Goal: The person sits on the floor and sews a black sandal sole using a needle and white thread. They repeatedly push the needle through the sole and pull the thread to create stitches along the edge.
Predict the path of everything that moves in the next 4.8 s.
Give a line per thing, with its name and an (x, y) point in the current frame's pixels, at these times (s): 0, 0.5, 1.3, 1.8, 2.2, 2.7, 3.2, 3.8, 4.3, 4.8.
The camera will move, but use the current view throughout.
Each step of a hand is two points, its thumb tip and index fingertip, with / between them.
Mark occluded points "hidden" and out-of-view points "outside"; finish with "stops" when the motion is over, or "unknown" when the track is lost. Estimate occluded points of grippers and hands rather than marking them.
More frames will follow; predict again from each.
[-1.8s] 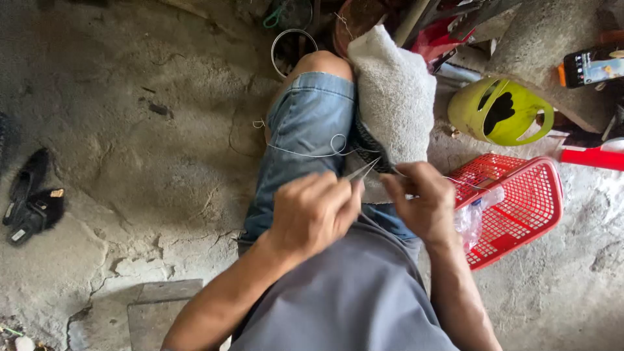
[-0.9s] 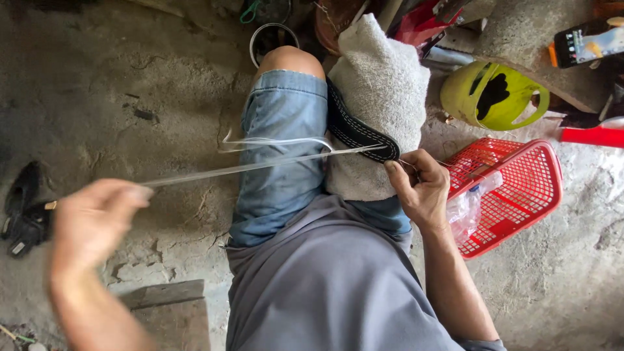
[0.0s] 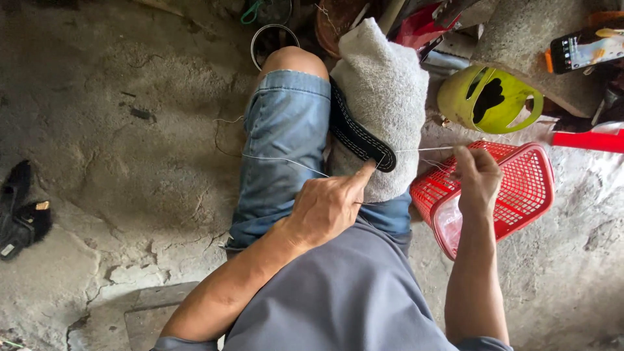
black sandal sole: (355, 136) (355, 135) (359, 133) (359, 133) (378, 153) (371, 152) (371, 150) (375, 148) (360, 139) (363, 139)
sewing awl needle: (367, 203) (375, 208) (381, 199) (389, 200) (399, 160) (392, 144) (417, 141) (419, 143) (387, 118) (370, 126)
white thread: (302, 164) (300, 163) (292, 161) (292, 162) (283, 163) (280, 150) stops
left hand: (361, 185)/(375, 164) (358, 186)/(381, 160) (367, 178)/(389, 155) (369, 179)/(396, 153) (370, 179)/(389, 148) (359, 176)/(381, 156) (385, 165)/(410, 150) (384, 167)/(413, 150) (341, 135)/(371, 120) (344, 141)/(381, 131)
right hand: (458, 149)/(457, 158) (394, 162)/(393, 155) (385, 167)/(404, 139) (385, 170)/(405, 179) (419, 169)/(422, 168) (414, 152)/(410, 156) (410, 154)/(408, 157) (413, 155)/(414, 159) (367, 140)/(377, 140) (372, 143)/(374, 139)

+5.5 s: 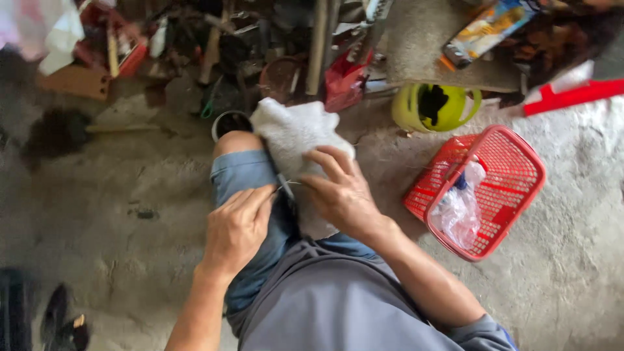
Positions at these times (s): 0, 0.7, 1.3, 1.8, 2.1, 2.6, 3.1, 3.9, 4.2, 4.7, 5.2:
black sandal sole: (289, 195) (285, 193) (268, 197) (256, 199) (270, 201) (272, 195) (310, 176) (319, 174) (323, 174) (316, 182) (310, 189)
sewing awl needle: (283, 185) (275, 183) (268, 181) (236, 203) (243, 216) (258, 212) (322, 195) (317, 197) (321, 189) (271, 217) (309, 219)
white thread: (291, 182) (294, 173) (278, 179) (247, 200) (252, 203) (263, 188) (265, 189) (272, 181) (276, 181) (288, 195) (231, 232)
left hand: (270, 196)/(276, 191) (275, 191)/(283, 182) (260, 186)/(246, 200) (244, 203)/(211, 224) (241, 213)/(218, 232) (267, 201)/(256, 187) (310, 176)/(311, 170) (303, 180)/(298, 191) (306, 174)/(303, 168) (263, 236)/(263, 246) (59, 289)/(44, 288)
right hand: (304, 185)/(302, 179) (300, 178)/(290, 172) (286, 184)/(266, 155) (265, 192)/(242, 167) (296, 191)/(312, 203) (276, 199)/(276, 158) (336, 176)/(344, 186) (337, 170)/(346, 181) (341, 170)/(348, 180) (343, 166)/(349, 177) (342, 181)/(363, 194)

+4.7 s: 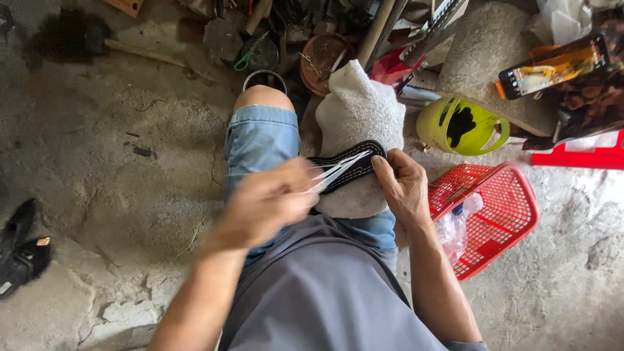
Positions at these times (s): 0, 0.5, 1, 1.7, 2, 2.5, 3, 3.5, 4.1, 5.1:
black sandal sole: (347, 166) (342, 171) (345, 167) (345, 164) (345, 164) (345, 164) (353, 163) (346, 162) (347, 162) (337, 155)
sewing awl needle: (320, 185) (344, 199) (361, 208) (366, 201) (366, 201) (369, 199) (358, 162) (375, 155) (378, 155) (346, 141)
white thread: (336, 169) (235, 190) (283, 181) (284, 180) (284, 178) (280, 179) (431, 130) stops
left hand: (309, 201)/(303, 211) (50, 199)/(35, 193) (360, 187)/(373, 176) (365, 178)/(381, 166) (362, 178)/(380, 166) (358, 177)/(377, 161) (348, 172)/(353, 146) (347, 182)/(369, 163) (348, 182)/(370, 162) (317, 166)/(349, 151)
right hand: (380, 158)/(381, 171) (377, 172)/(395, 190) (389, 177)/(389, 171) (374, 194)/(389, 159) (376, 182)/(382, 167) (379, 179)/(384, 175) (387, 161)/(383, 162) (382, 164)/(384, 164) (383, 164)/(385, 161) (345, 160)/(359, 168)

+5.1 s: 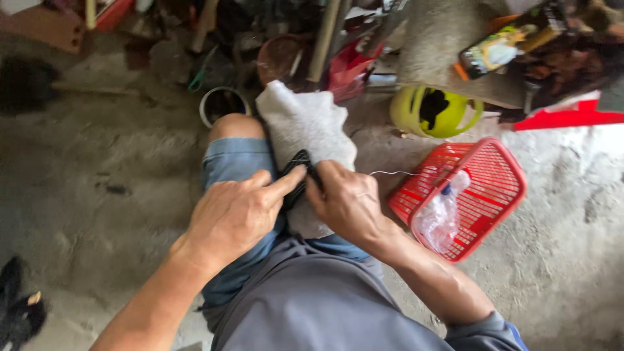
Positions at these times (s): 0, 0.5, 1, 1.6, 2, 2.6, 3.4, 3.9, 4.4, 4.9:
black sandal sole: (295, 177) (302, 172) (296, 180) (299, 178) (299, 177) (296, 178) (280, 194) (279, 190) (279, 185) (270, 185)
sewing awl needle: (300, 164) (310, 163) (320, 163) (326, 163) (327, 162) (319, 161) (297, 173) (283, 180) hidden hidden
white thread: (390, 173) (390, 173) (390, 173) (390, 173) (390, 173) (390, 173) (361, 176) (298, 183) (267, 177) (229, 182)
left hand: (274, 196)/(306, 172) (286, 185)/(319, 165) (279, 193)/(303, 165) (285, 193)/(308, 164) (287, 193)/(309, 164) (280, 186)/(295, 163) (269, 195)/(275, 194) (266, 190)/(276, 184) (273, 177)/(263, 180) (232, 203)/(188, 221)
right hand: (306, 180)/(323, 185) (313, 181)/(328, 184) (464, 113)/(470, 107) (508, 64)/(507, 65) (508, 61)/(506, 66) (400, 131)/(400, 121) (351, 231)/(340, 235) (302, 199)/(288, 173) (309, 188)/(276, 169) (291, 190)/(267, 163)

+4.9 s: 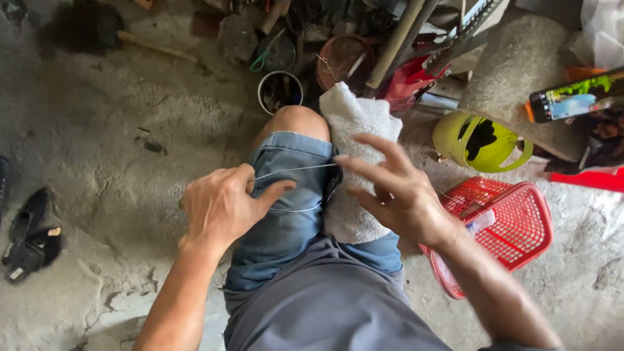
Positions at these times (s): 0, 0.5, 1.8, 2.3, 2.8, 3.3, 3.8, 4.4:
black sandal sole: (332, 180) (336, 176) (343, 171) (358, 166) (352, 176) (351, 178) (355, 170) (358, 170)
sewing awl needle: hidden hidden (345, 170) (358, 171) (365, 184) (372, 196) (378, 208) (383, 212)
white thread: (297, 169) (353, 166) (388, 161) (365, 170) (280, 178) (301, 169) (297, 169) (294, 171)
left hand: (290, 189)/(245, 196) (305, 169)/(298, 181) (337, 162)/(336, 152) (349, 163)/(345, 164) (181, 201)/(188, 188) (252, 176)/(263, 183) (362, 192)/(379, 168) (365, 196)/(383, 170)
right hand: (354, 190)/(341, 159) (378, 183)/(396, 139) (433, 163)/(438, 160) (358, 179)/(373, 181) (376, 170)/(399, 189) (374, 175)/(398, 195) (443, 155)/(440, 165) (392, 189)/(399, 159)

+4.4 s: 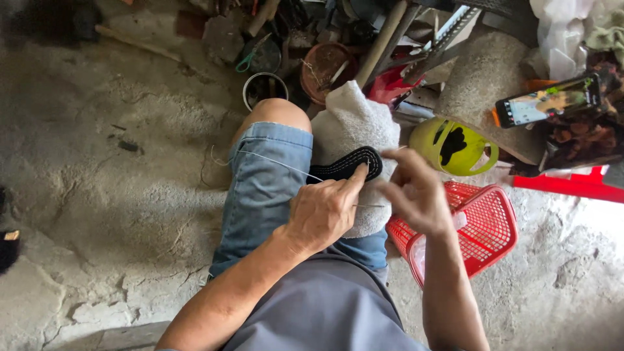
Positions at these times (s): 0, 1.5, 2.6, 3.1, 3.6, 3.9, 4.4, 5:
black sandal sole: (344, 166) (347, 167) (355, 158) (346, 171) (327, 168) (331, 171) (325, 154) (322, 153)
sewing awl needle: (369, 206) (370, 170) hidden (367, 166) (336, 158) (344, 161) (337, 148) (293, 167)
white thread: (283, 165) (290, 162) (290, 162) (374, 169) (351, 169) (353, 161) (343, 149) (308, 144)
left hand: (351, 190)/(368, 166) (340, 193)/(360, 181) (339, 178)/(371, 161) (328, 178)/(360, 164) (311, 164)/(325, 160) (323, 167)/(333, 164) (328, 151)/(308, 155) (299, 151)/(272, 175)
right hand: (376, 184)/(383, 155) (373, 181)/(378, 187) (370, 175)/(374, 182) (386, 165)/(383, 175) (354, 188)/(357, 181) (362, 172)/(360, 160) (357, 162)/(350, 154) (374, 186)/(365, 187)

